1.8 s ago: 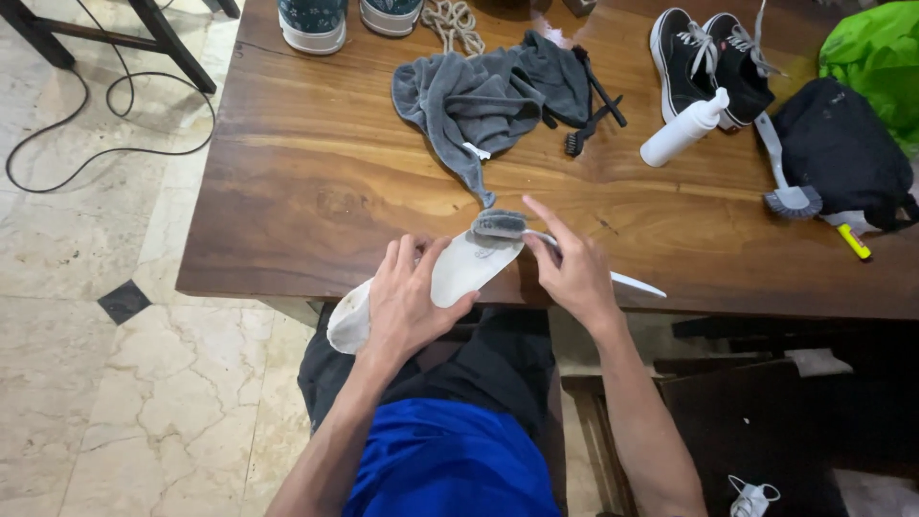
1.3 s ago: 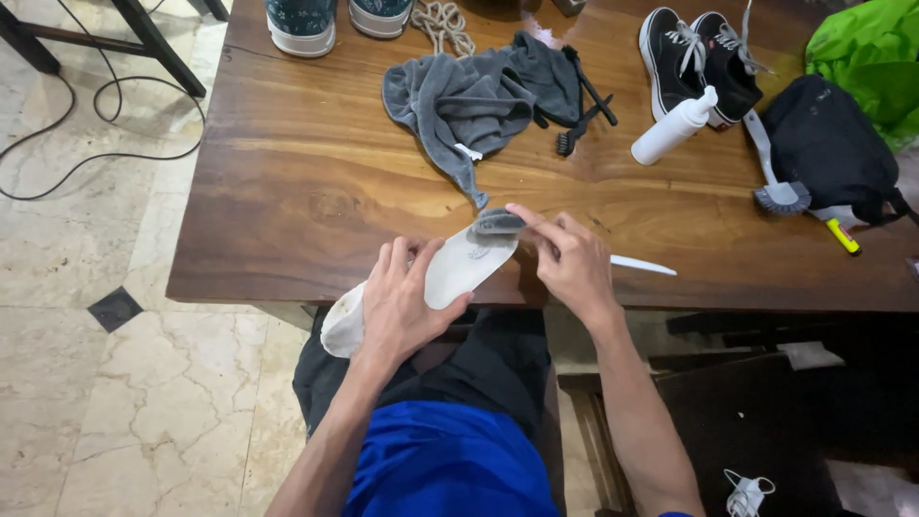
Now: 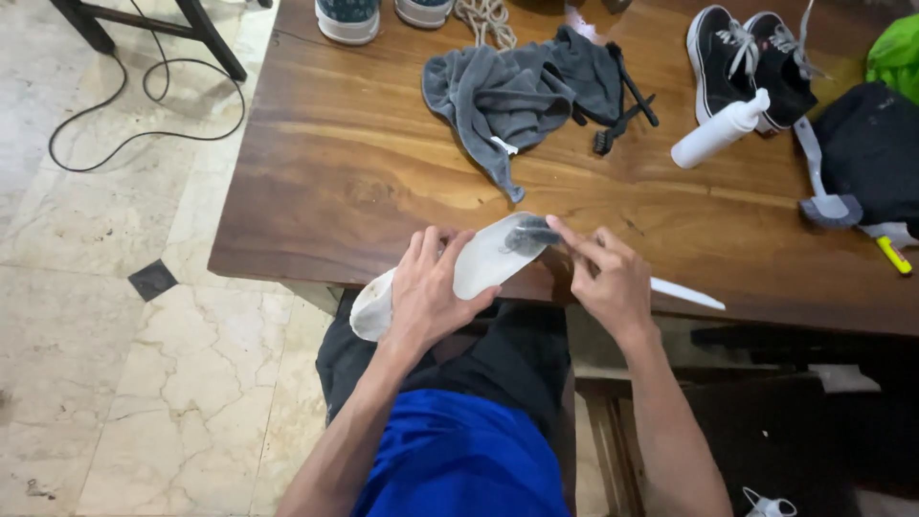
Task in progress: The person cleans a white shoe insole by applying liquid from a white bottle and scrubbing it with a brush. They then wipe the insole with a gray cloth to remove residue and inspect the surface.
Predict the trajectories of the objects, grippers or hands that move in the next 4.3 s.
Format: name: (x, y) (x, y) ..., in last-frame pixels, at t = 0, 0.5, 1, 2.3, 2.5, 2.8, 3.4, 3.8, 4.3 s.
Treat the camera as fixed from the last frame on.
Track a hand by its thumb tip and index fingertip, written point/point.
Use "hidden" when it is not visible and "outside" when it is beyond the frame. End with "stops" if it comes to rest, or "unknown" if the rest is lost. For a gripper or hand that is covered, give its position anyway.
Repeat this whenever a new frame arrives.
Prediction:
white-handled scrub brush with gray head: (615, 269) (613, 285) (619, 264) (640, 274) (640, 267) (612, 269) (603, 255) (596, 252) (605, 269)
left hand: (491, 292)/(469, 236) (487, 290)/(474, 232) (486, 289)/(471, 231) (493, 291)/(482, 232) (494, 291)/(482, 232) (494, 291)/(481, 234) (495, 291)/(471, 219) (496, 291)/(470, 215) (495, 290)/(468, 211)
right hand: (574, 252)/(549, 225) (573, 271)/(547, 247) (576, 257)/(555, 227) (584, 264)/(563, 239) (590, 258)/(573, 234) (576, 258)/(553, 228) (563, 242)/(552, 225) (552, 241)/(540, 224) (560, 242)/(543, 222)

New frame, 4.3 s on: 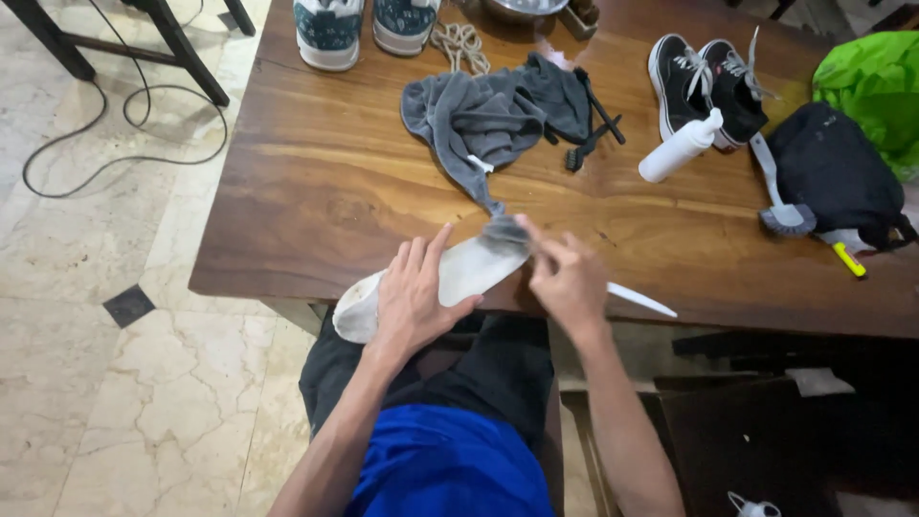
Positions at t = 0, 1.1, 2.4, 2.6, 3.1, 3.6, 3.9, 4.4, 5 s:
white-handled scrub brush with gray head: (579, 276) (555, 278) (555, 278) (555, 279) (556, 277) (564, 272) (575, 267) (556, 282) (555, 276)
left hand: (474, 299)/(446, 223) (478, 299)/(440, 213) (478, 300)/(457, 238) (477, 297)/(457, 239) (478, 302)/(458, 242) (475, 302)/(456, 243) (475, 297)/(440, 217) (522, 340)/(495, 225) (475, 302)/(459, 251)
right hand: (536, 251)/(518, 232) (518, 257)/(495, 234) (523, 260)/(502, 232) (524, 260)/(501, 231) (525, 260)/(509, 230) (534, 250)/(522, 220) (542, 249)/(532, 226) (523, 261)/(509, 247) (522, 258)/(508, 231)

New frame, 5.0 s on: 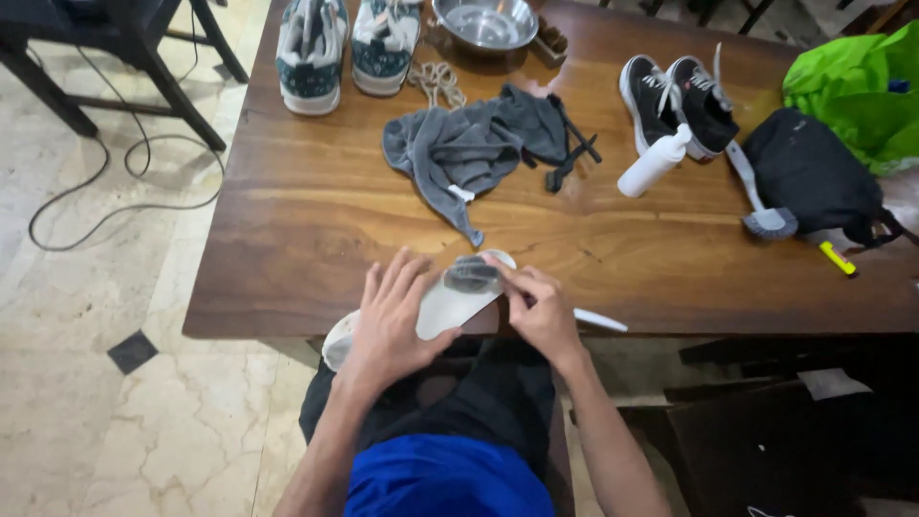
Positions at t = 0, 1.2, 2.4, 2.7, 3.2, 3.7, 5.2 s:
white-handled scrub brush with gray head: (537, 299) (562, 304) (536, 348) (530, 348) (526, 348) (525, 353) (568, 312)
right hand: (504, 283)/(488, 258) (522, 281)/(513, 261) (500, 325)/(481, 298) (492, 331)/(473, 303) (489, 331)/(468, 309) (488, 332)/(465, 308) (520, 295)/(510, 281)

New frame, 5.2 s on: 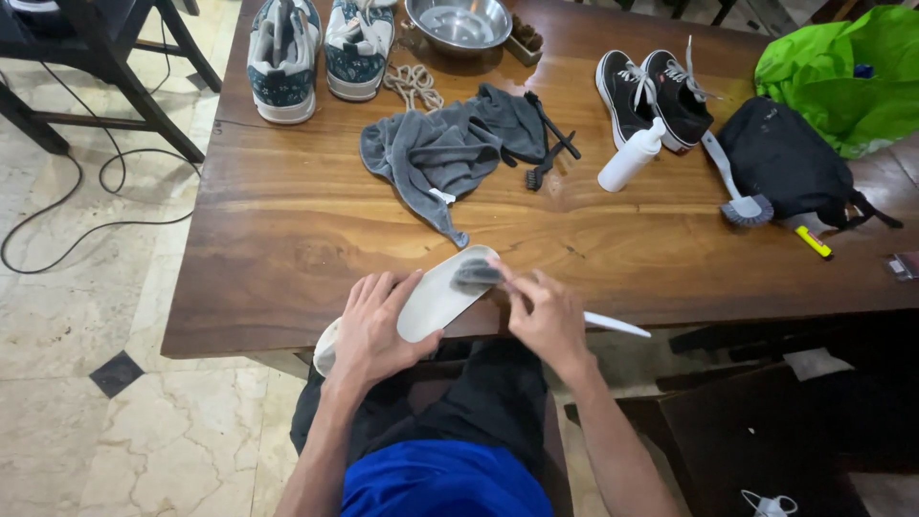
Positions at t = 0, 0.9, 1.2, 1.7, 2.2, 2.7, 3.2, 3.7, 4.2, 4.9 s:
white-handled scrub brush with gray head: (553, 304) (520, 320) (520, 321) (522, 318) (556, 298) (553, 292) (568, 285) (543, 297) (529, 303) (500, 319)
right hand: (505, 290)/(494, 276) (464, 320)/(459, 292) (463, 322)/(458, 293) (461, 333)/(457, 300) (491, 302)/(489, 270) (491, 297)/(489, 264) (501, 284)/(501, 254) (483, 305)/(479, 273) (475, 309)/(470, 280) (440, 331)/(438, 298)

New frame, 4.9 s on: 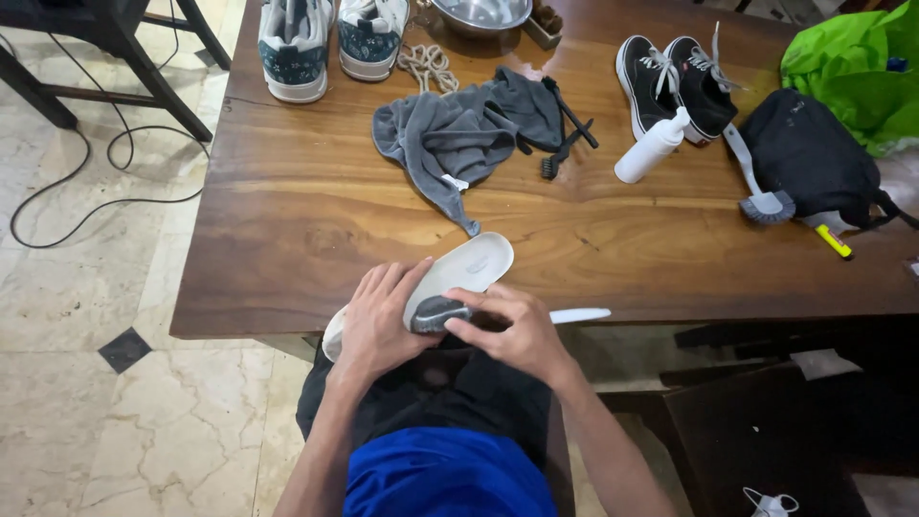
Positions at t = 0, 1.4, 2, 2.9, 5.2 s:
white shoe insole: (418, 296) (414, 296) (414, 293) (415, 300) (336, 284)
white-handled scrub brush with gray head: (511, 314) (526, 290) (547, 275) (558, 291) (566, 172)
large gray cloth: (442, 145) (442, 145) (442, 145) (442, 145) (728, 271)
left hand: (438, 340)/(429, 264) (441, 331)/(417, 250) (443, 327)/(414, 246) (442, 330)/(423, 266) (548, 331)/(551, 276)
right hand: (450, 324)/(448, 290) (468, 301)/(462, 265) (481, 274)/(484, 245) (492, 275)/(494, 244) unknown

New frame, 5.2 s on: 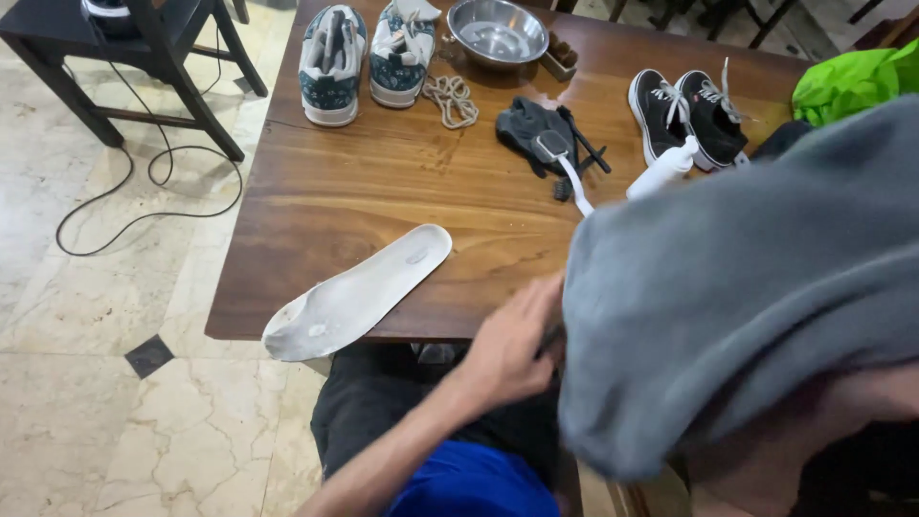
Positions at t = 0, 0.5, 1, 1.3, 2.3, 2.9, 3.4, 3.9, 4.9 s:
white shoe insole: (359, 294) (359, 294) (359, 294) (359, 294) (362, 284) (374, 281) (390, 277) stops
large gray cloth: (732, 287) (681, 337) (575, 303) (561, 313) (428, 317) (475, 280) (469, 315) (485, 301) (500, 286)
left hand: (560, 341)/(563, 288) (463, 369)/(513, 342) (454, 329)/(445, 321) (561, 365)/(540, 371) (379, 320)/(350, 282) (390, 310)/(353, 252) (408, 311)/(376, 253) (411, 308)/(372, 248) (411, 296)/(364, 236)

